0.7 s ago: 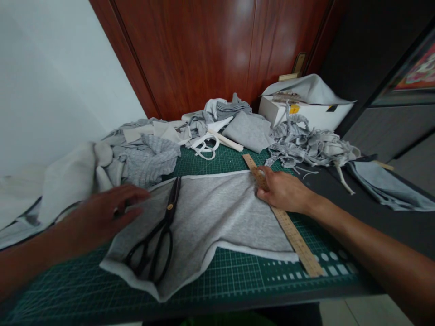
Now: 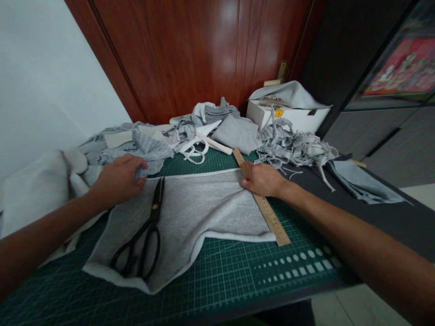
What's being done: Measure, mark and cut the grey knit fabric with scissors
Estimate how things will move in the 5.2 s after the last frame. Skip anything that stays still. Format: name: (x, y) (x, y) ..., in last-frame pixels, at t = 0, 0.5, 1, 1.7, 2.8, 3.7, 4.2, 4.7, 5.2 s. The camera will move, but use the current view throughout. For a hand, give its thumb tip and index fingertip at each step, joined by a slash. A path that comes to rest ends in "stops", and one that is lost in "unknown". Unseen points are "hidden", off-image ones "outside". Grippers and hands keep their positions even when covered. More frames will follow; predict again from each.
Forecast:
wooden ruler: (261, 199) (263, 189) (275, 182) (274, 220) (304, 215) (280, 218) (264, 234) stops
grey knit fabric panel: (182, 219) (192, 210) (195, 224) (193, 222) stops
left hand: (150, 171)/(149, 170) (225, 249)/(221, 260) (246, 191)/(250, 178) (253, 196)/(250, 167) (263, 201)/(243, 163) (257, 201)/(239, 163) (242, 184)/(251, 170) (260, 200)/(254, 174) (260, 210)/(251, 166)
right hand: (244, 178)/(246, 170) (246, 172)/(250, 168) (260, 160)/(258, 163) (249, 194)/(241, 179) (269, 185)/(253, 182) (255, 182)/(243, 178) (247, 193)/(242, 190) (254, 175)/(249, 167) (254, 179)/(250, 165)

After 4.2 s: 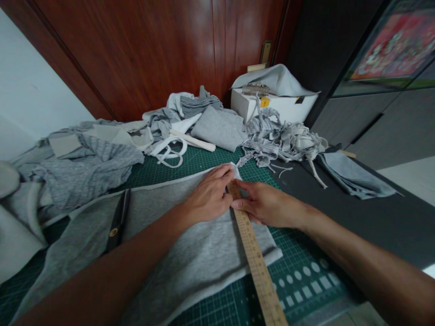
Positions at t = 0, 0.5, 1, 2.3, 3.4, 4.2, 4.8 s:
left hand: (226, 191)/(236, 173) (247, 209)/(239, 177) (247, 223)/(236, 167) (249, 217)/(236, 164) (248, 222)/(238, 164) (249, 222)/(238, 164) (244, 226)/(236, 164)
right hand: (231, 203)/(226, 199) (239, 178)/(234, 168) (239, 183)/(236, 165) (283, 269)/(280, 278) (303, 274)/(286, 288) (287, 277)/(282, 293) (298, 285)/(278, 300)

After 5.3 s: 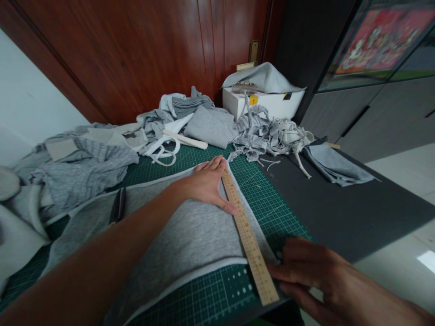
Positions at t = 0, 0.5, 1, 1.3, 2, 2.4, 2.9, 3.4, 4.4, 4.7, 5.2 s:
right hand: (286, 291)/(273, 302) (281, 275)/(275, 290) (239, 170)/(237, 170) (228, 162)/(228, 162) (228, 158)/(229, 161) (229, 156)/(230, 159) (237, 163)/(236, 167) (235, 180)/(243, 182) (252, 193)/(256, 194) (272, 243)/(278, 247) (274, 244)/(271, 250)

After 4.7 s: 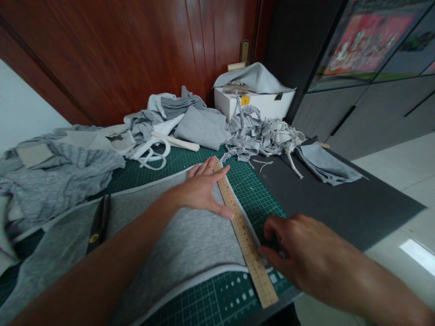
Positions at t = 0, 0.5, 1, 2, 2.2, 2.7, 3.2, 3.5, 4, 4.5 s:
left hand: (234, 221)/(227, 166) (234, 221)/(227, 166) (232, 221)/(225, 166) (233, 221)/(226, 165) (232, 221)/(225, 165) (234, 220)/(226, 165) (235, 220)/(225, 164) (235, 218)/(219, 161) (234, 221)/(221, 167) (234, 221)/(224, 171)
right hand: (266, 248)/(273, 252) (269, 250)/(266, 256) (255, 231)/(254, 240) (247, 236)/(247, 232) (249, 230)/(252, 236) (258, 221)/(261, 234) (260, 222)/(264, 235) (234, 176)/(232, 181) (221, 161)/(219, 164) (221, 161)/(221, 165)

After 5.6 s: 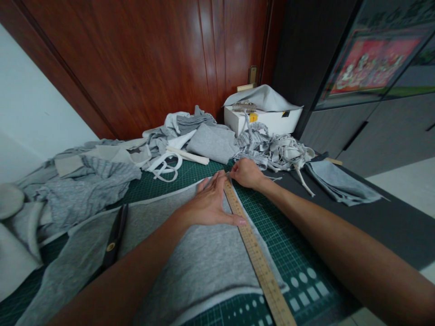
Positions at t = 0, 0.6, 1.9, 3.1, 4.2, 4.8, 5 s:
right hand: (230, 174)/(231, 177) (230, 174)/(231, 176) (236, 189)/(239, 191) (232, 181)/(227, 181) (229, 169)/(233, 167) (228, 171)/(228, 173) (229, 171)/(228, 173)

